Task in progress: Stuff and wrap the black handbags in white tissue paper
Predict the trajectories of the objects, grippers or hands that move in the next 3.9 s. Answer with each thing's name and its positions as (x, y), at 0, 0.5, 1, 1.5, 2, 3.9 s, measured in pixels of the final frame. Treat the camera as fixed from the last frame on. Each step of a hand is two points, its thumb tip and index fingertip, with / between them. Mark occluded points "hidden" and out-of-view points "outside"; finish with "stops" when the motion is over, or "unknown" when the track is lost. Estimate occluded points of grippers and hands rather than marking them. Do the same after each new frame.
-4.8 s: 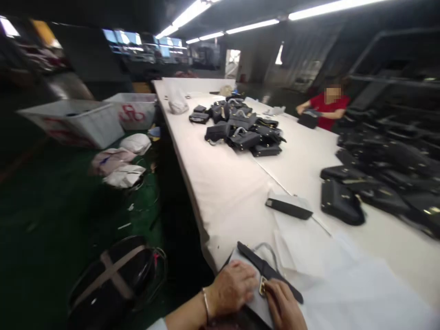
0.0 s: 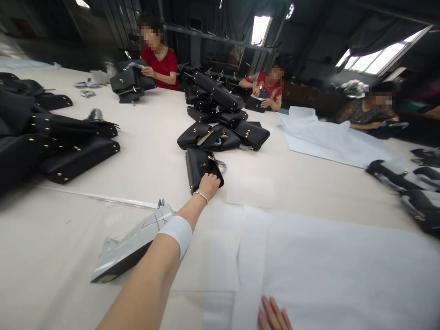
black handbag with gold clasp: (203, 170) (194, 171) (194, 171) outside outside hidden
large white tissue paper sheet: (347, 273) (347, 273) (347, 273) (347, 273) (347, 273) outside
left hand: (216, 184)/(217, 185) (207, 185)/(206, 188) (207, 178)/(204, 182) outside/(206, 318) outside outside

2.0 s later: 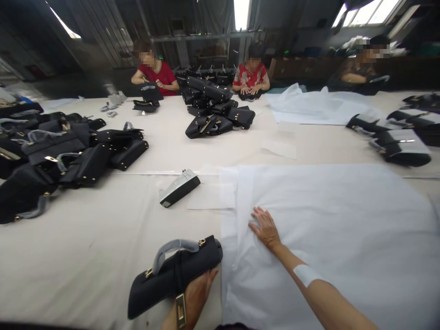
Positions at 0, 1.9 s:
large white tissue paper sheet: (333, 238) (313, 234)
left hand: (210, 277)/(220, 267) (278, 234)/(271, 233)
right hand: (251, 222)/(251, 214) (371, 268)/(362, 264)

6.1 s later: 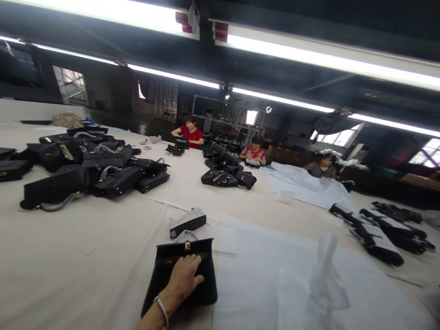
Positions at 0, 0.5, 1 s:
black handbag with gold clasp: (182, 275) (202, 294) (225, 316)

